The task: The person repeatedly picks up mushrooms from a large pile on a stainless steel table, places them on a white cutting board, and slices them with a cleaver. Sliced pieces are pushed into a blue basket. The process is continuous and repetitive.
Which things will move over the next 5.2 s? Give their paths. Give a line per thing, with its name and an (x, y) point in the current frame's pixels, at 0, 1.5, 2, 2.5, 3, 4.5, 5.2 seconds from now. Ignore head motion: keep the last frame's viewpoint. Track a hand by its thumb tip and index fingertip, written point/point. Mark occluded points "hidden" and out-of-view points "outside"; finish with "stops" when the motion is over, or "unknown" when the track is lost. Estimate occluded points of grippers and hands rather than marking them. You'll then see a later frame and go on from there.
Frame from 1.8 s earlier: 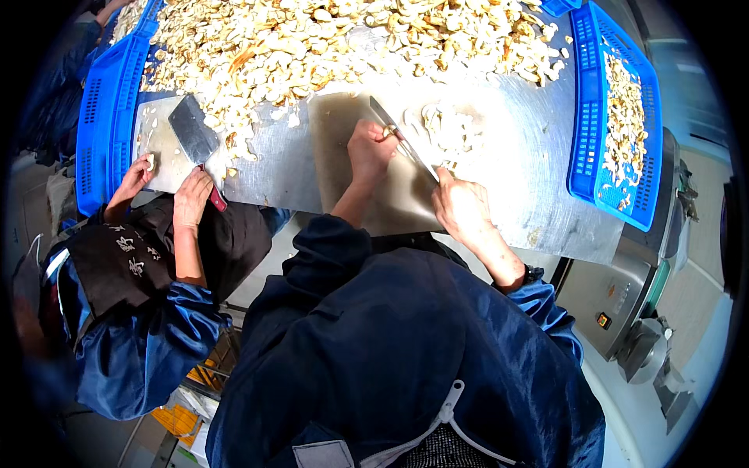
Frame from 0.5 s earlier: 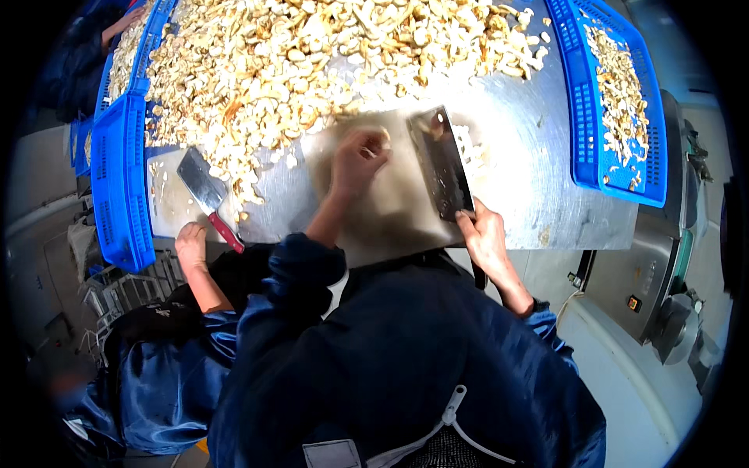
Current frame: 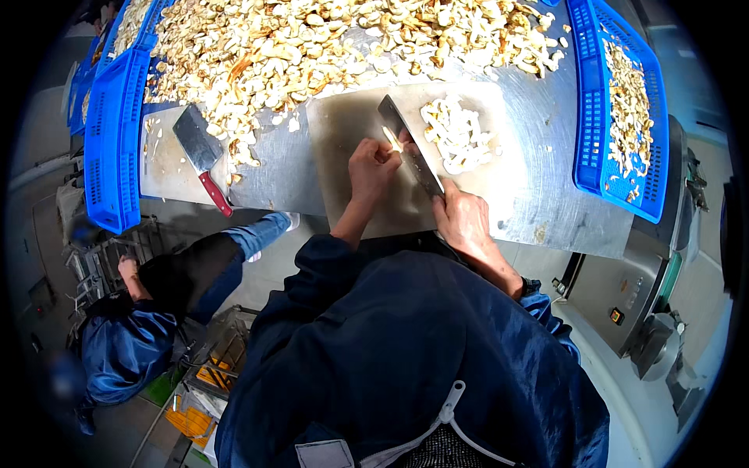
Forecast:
steel cleaver with red handle: (413, 149) (417, 155) (437, 150) (416, 148) (402, 132) (426, 155) (419, 145)
left hand: (395, 154)/(391, 150) (379, 70)/(381, 56) (389, 142)/(392, 130) (390, 148)/(385, 148) (393, 150)/(386, 152) (366, 73)/(368, 71) (394, 141)/(383, 139)
right hand: (438, 198)/(443, 187) (442, 199)/(445, 192) (455, 197)/(461, 197) (444, 197)/(448, 187) (432, 180)/(435, 169) (448, 200)/(455, 198) (439, 193)/(445, 191)

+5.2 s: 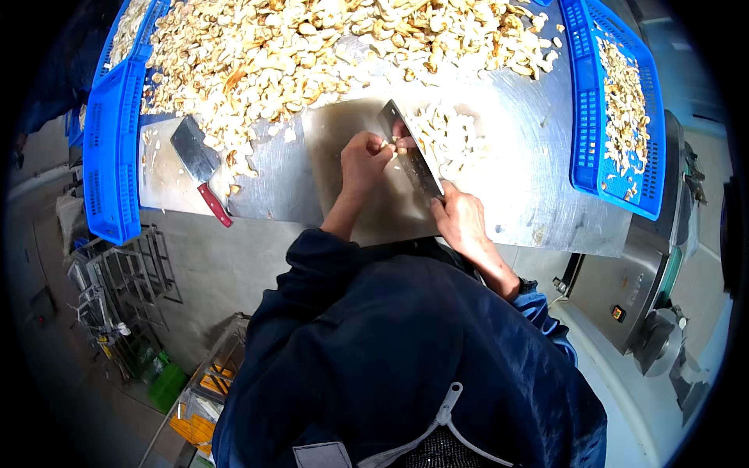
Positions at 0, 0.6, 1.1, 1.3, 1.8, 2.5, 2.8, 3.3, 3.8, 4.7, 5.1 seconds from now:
steel cleaver with red handle: (414, 152) (405, 154) (390, 140) (395, 158) (422, 153) (421, 152) (412, 154) (396, 147) (392, 142) (444, 142) (393, 158)
left hand: (390, 148)/(379, 146) (389, 161)/(383, 161) (391, 160)/(385, 162) (391, 160)/(385, 162) (357, 98)/(354, 89) (377, 150)/(379, 140) (379, 153)/(374, 150) (382, 151)/(375, 153) (386, 153)/(377, 153) (386, 119)/(375, 115) (371, 161)/(363, 164)
right hand: (435, 200)/(442, 197) (433, 203)/(437, 191) (423, 189)/(428, 185) (428, 202)/(431, 193) (448, 203)/(452, 198) (446, 197)/(452, 196) (442, 202)/(448, 198) (430, 192)/(432, 180) (426, 185)/(429, 175) (463, 194)/(469, 188) (423, 204)/(430, 201)

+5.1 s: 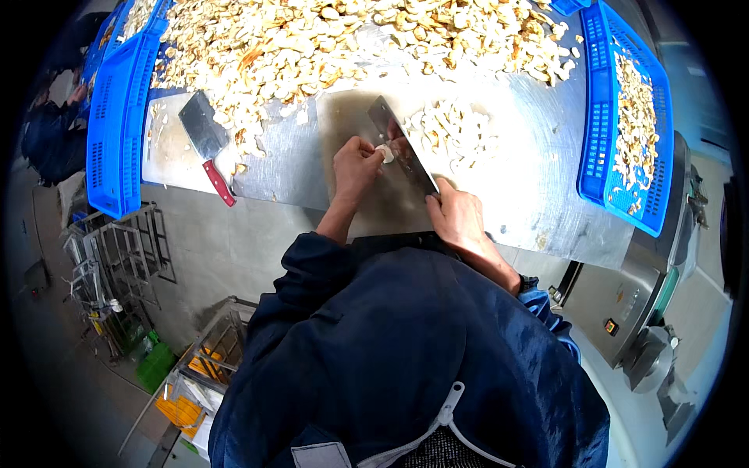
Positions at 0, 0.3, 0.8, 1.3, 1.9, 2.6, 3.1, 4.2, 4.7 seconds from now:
steel cleaver with red handle: (405, 149) (398, 157) (390, 162) (452, 153) (414, 147) (412, 159) (435, 148) (405, 136) (416, 133)
pale mushroom piece: hidden hidden hidden (383, 81) (395, 131) hidden hidden hidden hidden
pale mushroom piece: hidden hidden hidden hidden hidden hidden (369, 84) (400, 147) (399, 138)
left hand: (381, 150)/(373, 154) (381, 153)/(373, 155) (344, 93)/(345, 90) (397, 86)/(388, 82) (396, 139)/(386, 136) (368, 76)/(360, 70) (376, 98)/(369, 88) (398, 152)/(391, 152) (404, 149)/(399, 147)
right hand: (432, 197)/(439, 195) (427, 200)/(435, 197) (426, 201)/(430, 195) (464, 201)/(466, 192) (444, 197)/(449, 189) (437, 202)/(444, 197) (456, 194)/(461, 187) (433, 188)/(438, 177) (441, 182)/(444, 172)

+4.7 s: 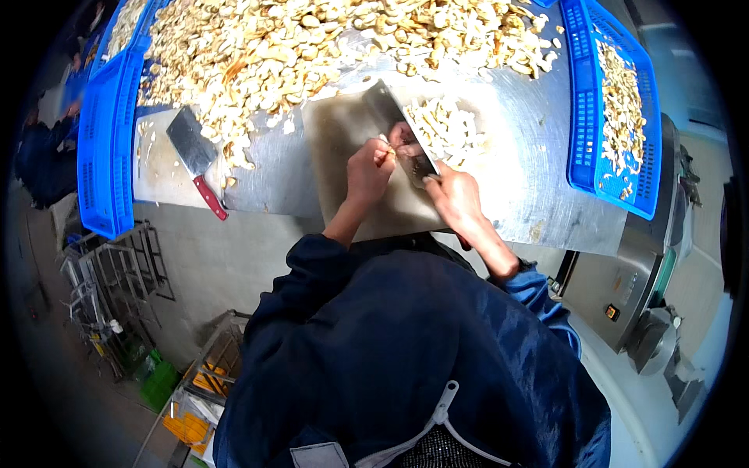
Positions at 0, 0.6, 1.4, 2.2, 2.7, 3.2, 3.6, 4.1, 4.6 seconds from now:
steel cleaver with red handle: (401, 136) (509, 164) (579, 99) (456, 104) (440, 87) (574, 152) (492, 200) (406, 174) (409, 188)
white cutting board: (404, 161) (403, 164) (340, 107) hidden hidden (268, 142) (367, 188) (366, 178) (366, 178)
small heap of sliced mushrooms: (446, 131) (439, 137) (325, 53) hidden hidden hidden hidden hidden hidden
left hand: (391, 152)/(386, 151) (335, 215)/(333, 218) (279, 212)/(288, 193) unknown
right hand: (430, 182)/(432, 172) (511, 199)/(508, 185) (578, 160)/(577, 137) (442, 168)/(448, 152) (423, 157)/(429, 141) (533, 227)/(516, 212) (479, 256)/(474, 253) (405, 224)/(403, 222) (388, 236)/(388, 235)

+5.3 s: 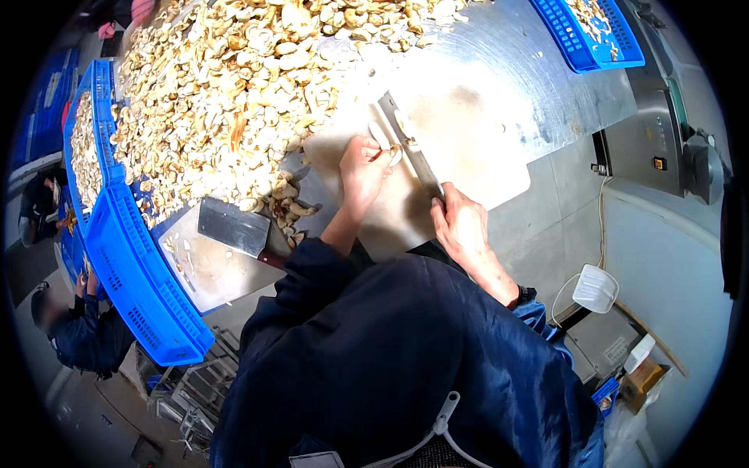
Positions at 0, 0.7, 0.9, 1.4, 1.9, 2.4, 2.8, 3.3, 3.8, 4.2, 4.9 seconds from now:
steel cleaver with red handle: (411, 146) (384, 122) (399, 147) (389, 137) (403, 157) (395, 149) (413, 158) (422, 154) (398, 145) (393, 144) (389, 141)
left hand: (389, 150)/(379, 147) (393, 154)/(382, 149) (393, 151)/(383, 148) (394, 153)/(383, 148) (396, 148)/(385, 149) (393, 151)/(384, 149) (343, 118)/(339, 114) (344, 113)/(336, 118) (377, 152)/(362, 142) (384, 153)/(365, 139) (387, 154)/(372, 137)
right hand: (438, 202)/(444, 200) (415, 178)/(421, 172) (429, 201)/(437, 194) (418, 190)/(423, 183) (433, 211)/(441, 205) (425, 197)/(430, 190) (445, 208)/(449, 201) (445, 202)/(448, 198) (424, 198)/(432, 191) (422, 201)/(430, 195) (416, 191)/(424, 185)

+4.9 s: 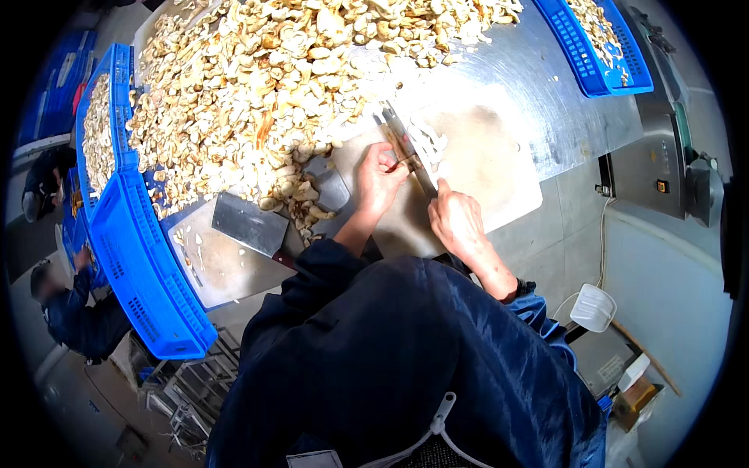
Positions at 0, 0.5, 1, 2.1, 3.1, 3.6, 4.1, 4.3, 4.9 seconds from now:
steel cleaver with red handle: (411, 152) (414, 159) (409, 155) (456, 169) (428, 169) (434, 171) (422, 173) stops
left hand: (405, 165)/(392, 147) (402, 163)/(388, 145) (402, 164)/(389, 147) (401, 175)/(386, 169) (393, 176)/(408, 162) (389, 169)/(395, 156) (405, 185)/(402, 181) (405, 177)/(400, 175) (406, 172)/(400, 171)
right hand: (433, 202)/(441, 196) (439, 211)/(446, 204) (433, 208)/(439, 204) (470, 217)/(471, 212) (450, 218)/(456, 215) (454, 220)/(460, 216) (444, 225)/(452, 222) stops

